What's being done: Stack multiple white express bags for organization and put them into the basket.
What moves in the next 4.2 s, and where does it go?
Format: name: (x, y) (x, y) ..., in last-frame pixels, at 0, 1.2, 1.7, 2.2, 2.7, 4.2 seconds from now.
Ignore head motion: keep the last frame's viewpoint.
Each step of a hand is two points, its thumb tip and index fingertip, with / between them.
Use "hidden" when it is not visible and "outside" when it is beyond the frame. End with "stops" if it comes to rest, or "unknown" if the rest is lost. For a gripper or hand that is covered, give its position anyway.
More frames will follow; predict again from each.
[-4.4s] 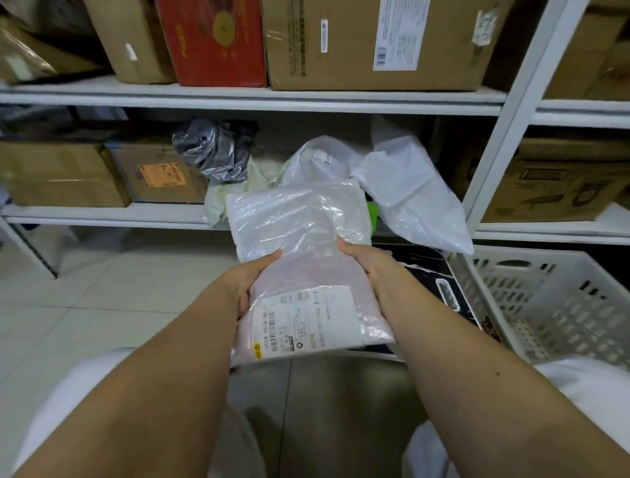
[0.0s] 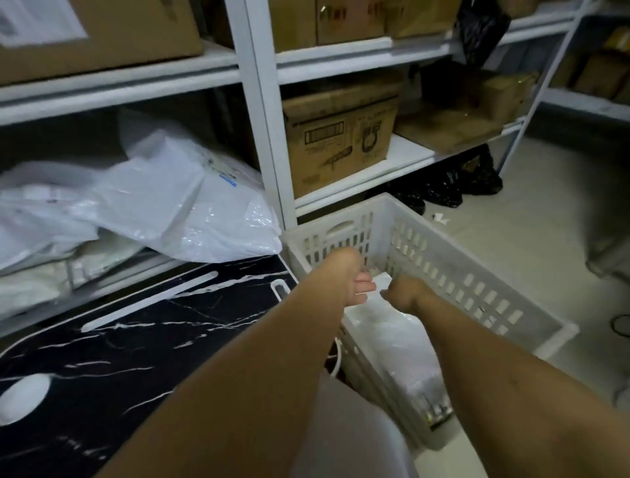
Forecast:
large white bubble mailer with blue-marked label: (182, 202) (182, 202) (193, 188) (171, 212) (74, 329) (120, 363)
left hand: (358, 266)/(370, 271) (33, 313)/(50, 308) (66, 285)/(84, 288) (11, 224)/(80, 258) outside (70, 370)/(50, 354)
right hand: (381, 288)/(390, 289) (134, 268)/(126, 244) (158, 242)/(155, 208) (59, 255)/(66, 205) outside (214, 304)/(268, 291)

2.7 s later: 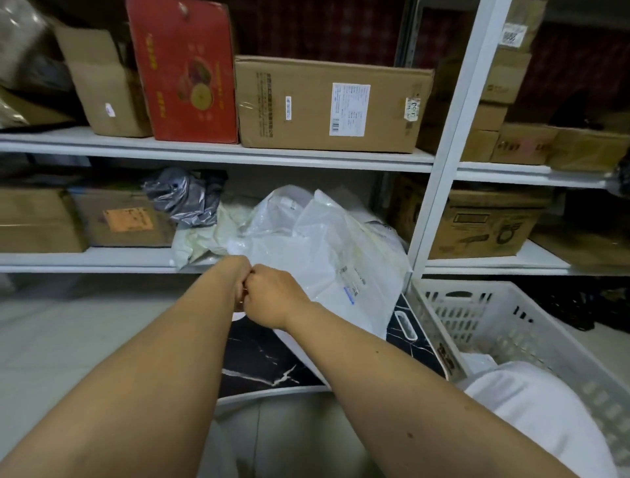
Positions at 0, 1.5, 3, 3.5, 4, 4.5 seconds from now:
large white bubble mailer with blue-marked label: (330, 271) (290, 316) (302, 337) (303, 341) (304, 348) (306, 351)
left hand: (246, 267)/(256, 273) (281, 301)/(270, 289) (298, 332)/(285, 312) (299, 331)/(284, 324) (312, 317)/(304, 299) (300, 301)/(284, 298)
right hand: (248, 293)/(248, 288) (365, 303)/(399, 312) (316, 341)/(323, 318) (315, 331)/(326, 321) (314, 316)/(322, 300) (323, 303)/(337, 301)

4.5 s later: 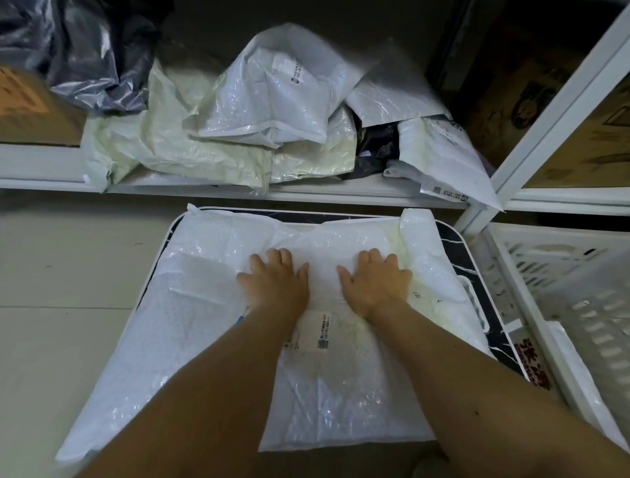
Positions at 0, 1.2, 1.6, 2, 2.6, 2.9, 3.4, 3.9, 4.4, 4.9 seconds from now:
left hand: (304, 259)/(279, 248) (256, 251)/(230, 233) (321, 289)/(293, 257) (289, 362)/(240, 329) (281, 314)/(239, 297) (276, 288)/(230, 267) (245, 283)/(206, 265) (236, 259)/(194, 238) (248, 242)/(215, 223) (191, 263)/(156, 265)
right hand: (341, 263)/(363, 255) (355, 259)/(370, 240) (348, 285)/(376, 258) (338, 355)/(381, 318) (342, 304)/(360, 286) (332, 292)/(348, 274) (331, 288)/(351, 265) (363, 261)/(380, 250) (358, 259)/(378, 236) (395, 266)/(407, 260)

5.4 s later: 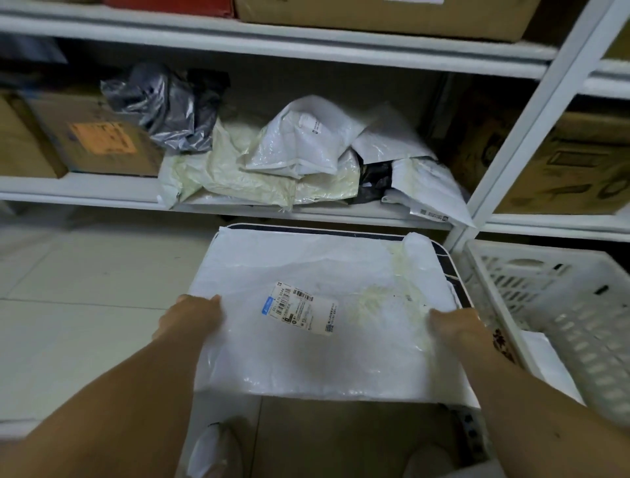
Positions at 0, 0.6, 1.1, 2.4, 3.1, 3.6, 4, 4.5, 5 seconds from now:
white bubble mailer with yellowish tape strip: (300, 138) (300, 138) (300, 138) (316, 182) (323, 291) (334, 289) (347, 304) (357, 333) (355, 337)
left hand: (217, 294)/(187, 308) (297, 296)/(281, 269) (270, 219)/(261, 219) (293, 229)/(294, 233) (292, 338)/(300, 341) (274, 310)/(282, 304) (330, 256)/(321, 231) (333, 326)/(329, 290) (332, 341)/(329, 307)
right hand: (430, 313)/(457, 324) (376, 307)/(388, 286) (334, 194)/(329, 181) (341, 235)/(340, 207) (289, 368)/(285, 349) (355, 297)/(356, 263) (372, 265)/(379, 257) (333, 338)/(346, 316) (339, 344)/(342, 313)

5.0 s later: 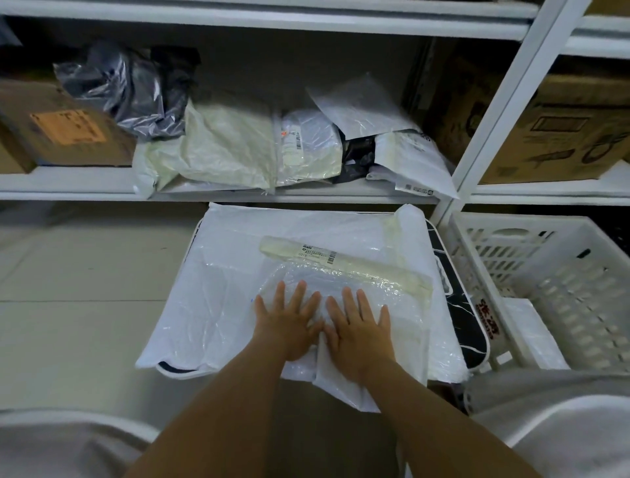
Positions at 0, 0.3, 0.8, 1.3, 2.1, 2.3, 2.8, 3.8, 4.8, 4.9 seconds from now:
white bubble mailer with yellowish tape strip: (343, 315) (343, 312) (326, 286) (320, 288) (323, 289) (324, 291) (323, 293) (319, 298) (330, 289) (330, 289)
left hand: (321, 321)/(316, 288) (286, 292)/(286, 280) (245, 273)/(243, 246) (248, 277)/(247, 253) (297, 257)/(282, 253) (311, 264)/(303, 236) (293, 265)/(265, 250) (278, 303)/(248, 292) (300, 213)/(287, 191) (306, 197)/(296, 174)
right hand: (326, 324)/(330, 293) (355, 311)/(352, 295) (396, 273)/(404, 253) (394, 274)/(399, 260) (322, 265)/(331, 261) (310, 259)/(315, 240) (326, 261)/(332, 247) (348, 299)/(363, 283) (357, 197)/(363, 183) (346, 171)/(351, 157)

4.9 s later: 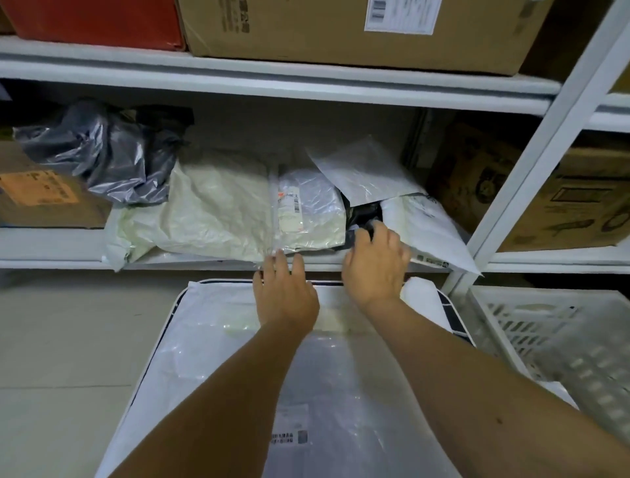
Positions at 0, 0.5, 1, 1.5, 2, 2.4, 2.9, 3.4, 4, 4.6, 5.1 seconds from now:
plain white bubble mailer: (364, 173) (364, 173) (360, 161) (323, 313) (333, 437) (328, 406) (333, 409) (329, 405) (327, 399) (329, 405) (333, 421)
left hand: (307, 277)/(295, 248) (311, 267)/(308, 242) (311, 246)/(308, 243) (300, 329)/(317, 336) (229, 471)/(238, 461) (319, 383)/(298, 333) (328, 401)/(308, 356) (325, 399)/(315, 359) (297, 375)/(288, 355) (307, 380)/(267, 354) (313, 422)/(295, 376)
right hand: (354, 248)/(359, 230) (339, 213)/(354, 196) (350, 209)/(362, 174) (293, 429)/(298, 356) outside (327, 387)/(334, 334) (332, 408)/(344, 358) (330, 405)/(339, 362) (327, 367)/(334, 347) (316, 373)/(334, 337) (309, 413)/(313, 375)

